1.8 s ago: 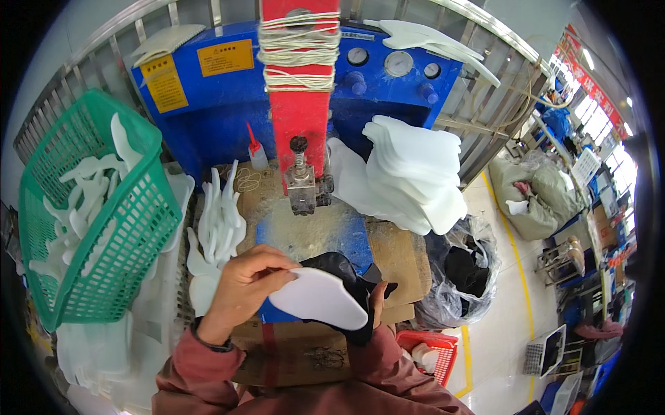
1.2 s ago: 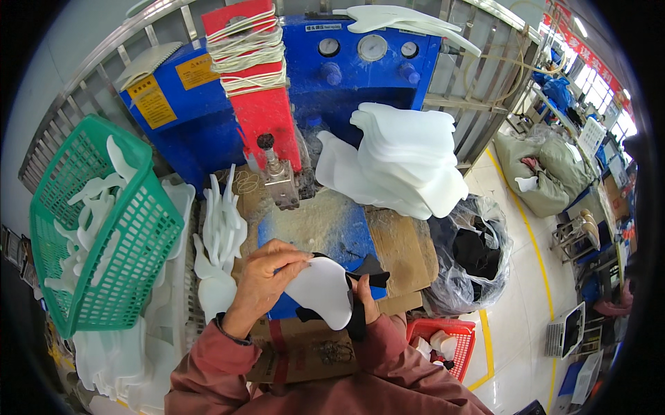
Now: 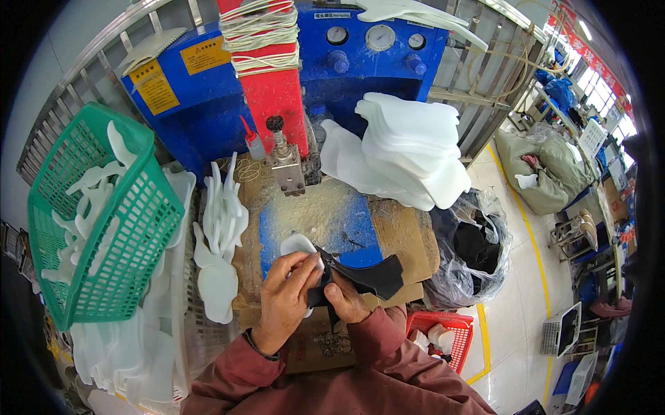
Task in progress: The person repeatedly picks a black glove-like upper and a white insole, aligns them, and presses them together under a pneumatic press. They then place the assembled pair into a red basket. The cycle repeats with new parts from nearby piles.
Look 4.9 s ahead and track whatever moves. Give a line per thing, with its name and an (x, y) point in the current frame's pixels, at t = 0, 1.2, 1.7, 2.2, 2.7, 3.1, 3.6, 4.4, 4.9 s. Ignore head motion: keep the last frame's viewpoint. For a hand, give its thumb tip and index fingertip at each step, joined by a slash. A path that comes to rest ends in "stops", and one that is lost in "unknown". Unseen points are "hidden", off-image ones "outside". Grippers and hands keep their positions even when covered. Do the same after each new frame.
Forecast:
black fabric shoe upper: (359, 278) (358, 295) (355, 294) (357, 294) (386, 296) (444, 296) (467, 356) hidden hidden
white foam insole: (301, 259) (335, 267) (338, 263) (332, 263) (325, 243) (391, 243) (457, 337) hidden hidden
black fabric shoe upper: (476, 247) (476, 247) (476, 247) (476, 247) (476, 247) (476, 247) (476, 247) (471, 245) (431, 274)
left hand: (316, 272)/(316, 256) (308, 270)/(308, 271) (312, 261)/(313, 265) (305, 264)/(297, 261) (336, 255)/(321, 207) (402, 324)/(386, 265) (421, 335)/(426, 311) (371, 324)/(379, 315) (421, 303)/(415, 266)
right hand: (321, 287)/(315, 260) (384, 262)/(340, 249) (390, 260)/(338, 245) (375, 257)/(330, 246) (330, 285)/(315, 250) (392, 282)/(369, 243) (465, 337)/(457, 340) (485, 246)/(484, 249) (453, 279)/(455, 277)

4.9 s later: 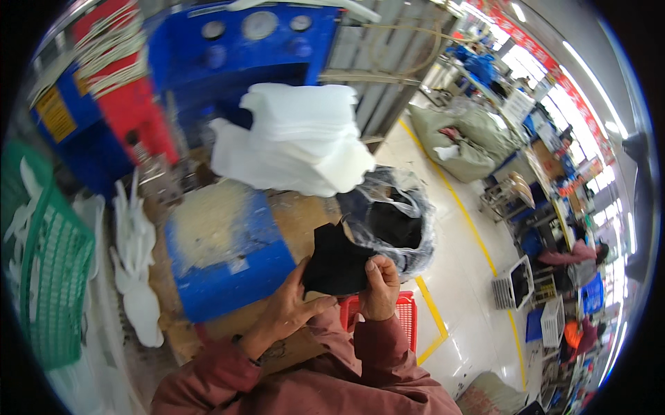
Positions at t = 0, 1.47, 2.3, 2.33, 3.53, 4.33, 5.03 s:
black fabric shoe upper: (337, 264) (244, 278) (213, 256) (213, 252) (209, 212) (195, 246) (216, 241)
left hand: (333, 295)/(322, 256) (231, 297)/(233, 280) (249, 311)/(252, 292) (251, 309)/(253, 290) (235, 263)/(239, 249) (229, 302)/(232, 289) (246, 304)/(254, 290)
right hand: (369, 264)/(371, 260) (270, 287)/(244, 279) (268, 224)/(213, 227) (267, 223)/(214, 223) (247, 172)/(202, 166) (223, 211)/(183, 223) (259, 204)/(210, 206)

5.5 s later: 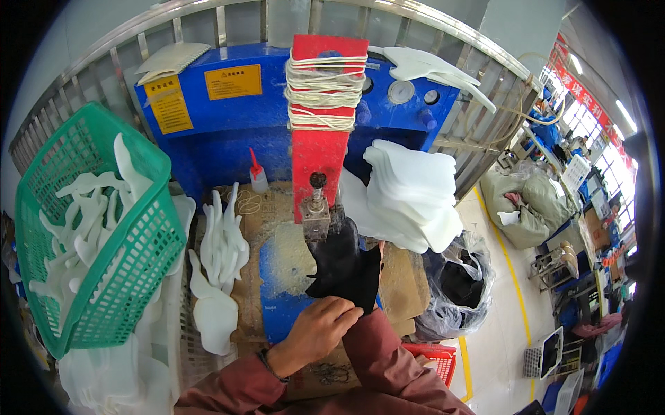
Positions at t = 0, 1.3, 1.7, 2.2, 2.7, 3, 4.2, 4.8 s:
black fabric shoe upper: (344, 265) (322, 269) (340, 262) (354, 278) (324, 267) (324, 274) (350, 319) (346, 321)
white foam insole: (215, 322) (215, 322) (222, 321) (224, 321) (221, 321) (222, 325) (329, 319) (325, 315)
left hand: (348, 321)/(358, 311) (243, 322)/(243, 310) (211, 318)/(204, 302) (213, 317)/(207, 301) (208, 313)/(207, 299) (207, 310)/(207, 302) (302, 297)/(300, 294) (304, 293)/(300, 287)
right hand: (381, 241)/(337, 229) (351, 236)/(310, 234) (373, 230)/(332, 216) (389, 248)/(346, 237) (356, 231)/(311, 234) (353, 237)/(310, 237) (366, 299)/(321, 295) (358, 305)/(317, 296)

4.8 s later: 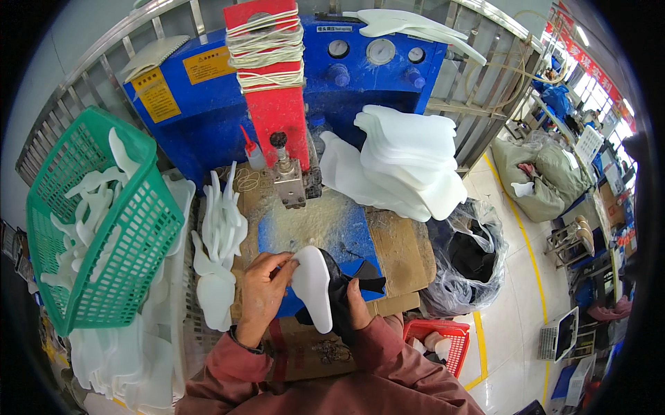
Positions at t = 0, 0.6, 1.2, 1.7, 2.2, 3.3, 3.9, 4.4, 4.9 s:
black fabric shoe upper: (341, 294) (339, 283) (342, 288) (352, 288) (365, 299) (358, 303) (361, 284) (383, 287) (435, 303)
white foam insole: (314, 286) (302, 269) (313, 279) (303, 263) (336, 275) (331, 277) (329, 279) (349, 253) (422, 271)
left hand: (295, 264)/(292, 259) (308, 300)/(321, 283) (308, 284)/(313, 261) (313, 289)/(318, 262) (305, 278)/(304, 270) (304, 276)/(301, 274) (329, 273)/(319, 241) (376, 306)/(357, 260) (418, 356)/(416, 312)
right hand: (352, 276)/(313, 268) (340, 278)/(311, 271) (343, 277)/(314, 266) (323, 288)/(311, 266) (386, 264)/(340, 253) (378, 265)/(329, 262) (352, 279)/(320, 268) (349, 272)/(334, 250) (427, 286)/(412, 278)

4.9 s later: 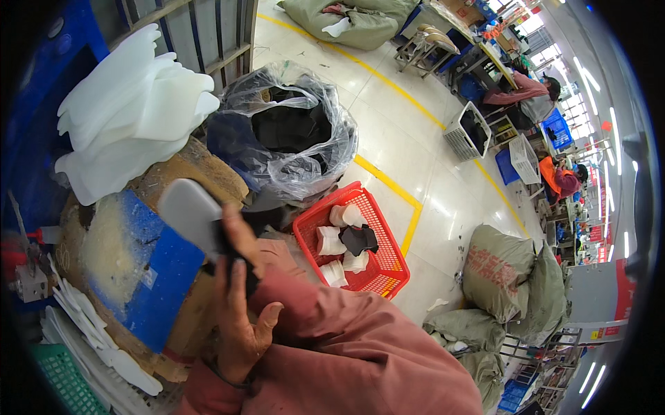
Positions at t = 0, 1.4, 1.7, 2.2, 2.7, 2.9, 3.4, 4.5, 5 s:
black fabric shoe upper: (245, 233) hidden (328, 234) hidden hidden hidden hidden hidden hidden
white foam insole: (194, 216) hidden (334, 249) hidden hidden hidden hidden hidden hidden
black fabric shoe upper: (289, 128) (284, 131) (279, 113) (150, 314) (154, 331) (134, 320) (113, 333) (78, 291) (60, 278)
left hand: (276, 307)/(230, 262) (252, 286)/(250, 271) (245, 287)/(243, 269) (202, 298)/(162, 260) (179, 302)/(185, 283) (132, 304)/(131, 293) (145, 334)/(135, 318) (137, 303)/(125, 291) (126, 281)/(112, 265)
right hand: (227, 218)/(216, 215) (303, 141)/(307, 138) (321, 132)/(319, 125) (239, 266)/(215, 263) (203, 295)/(172, 294) (225, 266)/(198, 264) (172, 301)/(155, 295) (107, 214)/(82, 238) (85, 202)/(60, 225)

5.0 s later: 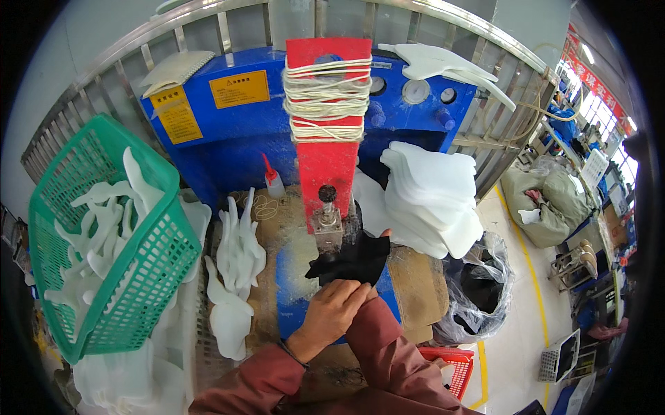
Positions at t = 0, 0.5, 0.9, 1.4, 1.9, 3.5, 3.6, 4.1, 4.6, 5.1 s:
black fabric shoe upper: (350, 257) (320, 263) (329, 283) (341, 289) (357, 285) (326, 281) (329, 280) (348, 275) (349, 273) (329, 267)
left hand: (360, 300)/(366, 284) (333, 308)/(340, 296) (342, 331)/(350, 320) (352, 342)/(364, 329) (362, 339)/(375, 324) (346, 332)/(353, 321) (346, 332)/(354, 321) (263, 330)/(263, 318) (221, 325)/(219, 312) (222, 324)/(221, 309)
right hand: (382, 230)/(339, 213) (356, 235)/(312, 226) (356, 257)/(311, 257) (370, 263)/(324, 263) (396, 262)/(345, 254) (354, 250)/(310, 253) (353, 249)/(310, 253) (380, 241)/(337, 240) (382, 237)/(342, 233) (365, 231)/(322, 229)

